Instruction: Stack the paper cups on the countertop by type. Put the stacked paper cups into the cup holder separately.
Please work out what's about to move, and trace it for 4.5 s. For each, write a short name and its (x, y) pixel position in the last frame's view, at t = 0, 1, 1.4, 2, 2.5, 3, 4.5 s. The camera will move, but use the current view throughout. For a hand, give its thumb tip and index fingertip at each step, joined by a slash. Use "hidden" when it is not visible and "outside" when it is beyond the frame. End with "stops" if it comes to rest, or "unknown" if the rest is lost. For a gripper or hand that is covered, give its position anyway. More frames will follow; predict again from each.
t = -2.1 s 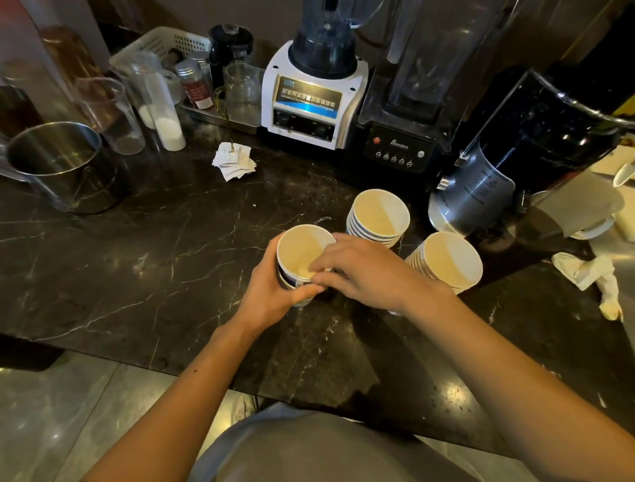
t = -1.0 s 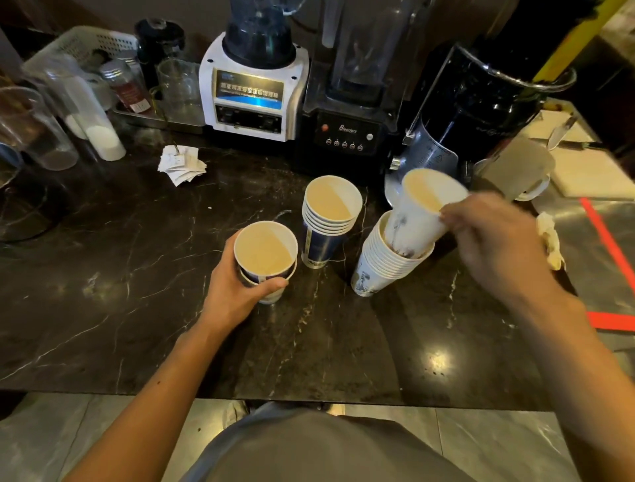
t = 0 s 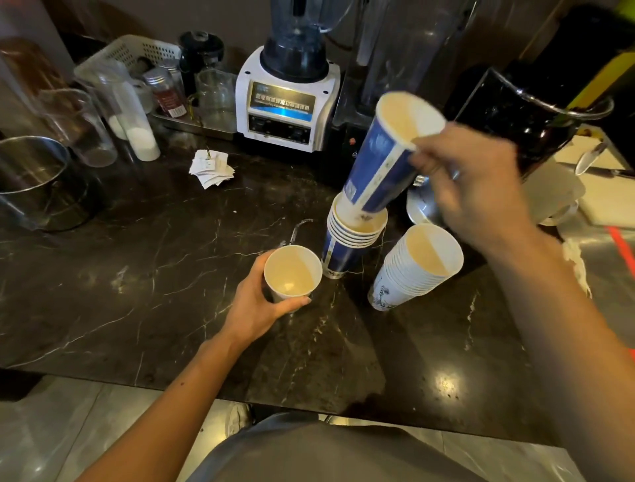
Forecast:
blue paper cup: (390, 154) (368, 207) hidden hidden hidden hidden hidden
white paper cup with light blue base: (292, 275) (516, 181) (439, 245) hidden hidden hidden hidden
stack of blue paper cups: (350, 237) (350, 237) (357, 229) (349, 231) (413, 235) outside hidden
stack of white paper cups: (415, 267) (415, 267) (434, 262) (418, 263) (504, 288) outside hidden
left hand: (307, 304)/(281, 250) (385, 228)/(352, 153) (370, 252)/(342, 179) (354, 259)/(338, 210) (417, 283)/(407, 222) outside unknown
right hand: (419, 153)/(412, 148) (480, 218)/(525, 164) (428, 276)/(448, 229) (387, 291)/(422, 252) (458, 316)/(511, 294) outside unknown

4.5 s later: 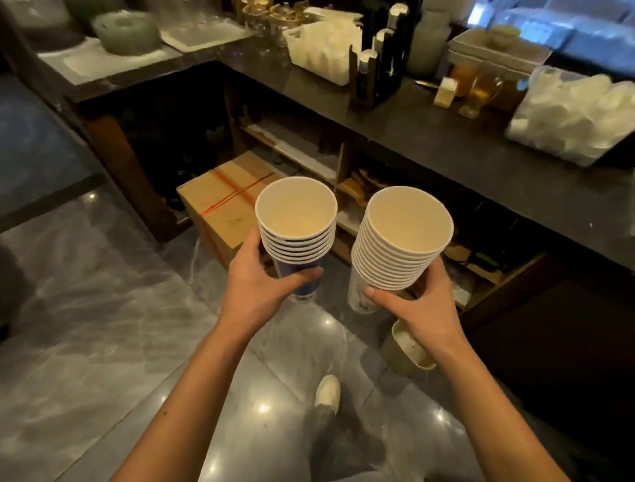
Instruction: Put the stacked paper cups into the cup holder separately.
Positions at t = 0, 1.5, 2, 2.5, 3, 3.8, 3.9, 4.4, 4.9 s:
stack of blue paper cups: (297, 235) (387, 86) (393, 70) (385, 69) (371, 56) (366, 52) (366, 56) stops
stack of white paper cups: (397, 246) (437, 87) (437, 87) (433, 63) stops
left hand: (325, 264)/(286, 208) (391, 97)/(386, 69) (397, 74)/(392, 54) (387, 59)/(383, 36) (365, 29)/(368, 17) (359, 34)/(358, 36) (359, 40)/(360, 44) (369, 27)/(373, 42) (368, 40)/(373, 48)
right hand: (368, 280)/(409, 223) (415, 100)/(443, 83) (417, 99)/(445, 84) (391, 75)/(409, 45) (382, 37)/(396, 21) (382, 24)/(374, 51) (382, 30)/(376, 59) (377, 51)/(370, 60) (371, 41)/(370, 49)

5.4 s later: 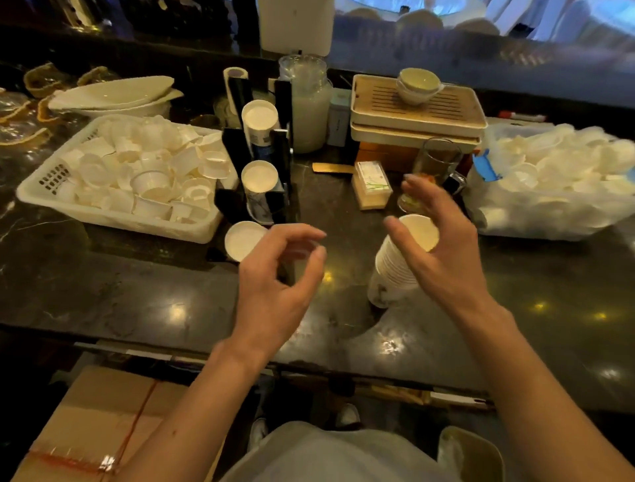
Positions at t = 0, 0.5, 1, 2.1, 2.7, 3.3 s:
stack of white paper cups: (402, 258) (412, 258) (400, 236) (264, 156) (261, 162) (248, 165)
left hand: (325, 249)/(325, 232) (415, 275)/(391, 237) (400, 256)/(358, 193) (218, 117)/(236, 175) (236, 148)/(253, 157) (225, 144)/(252, 151)
right hand: (391, 220)/(409, 177) (428, 283)/(441, 244) (422, 230)/(417, 189) (268, 129)/(256, 147) (276, 146)/(276, 183) (259, 137)/(252, 156)

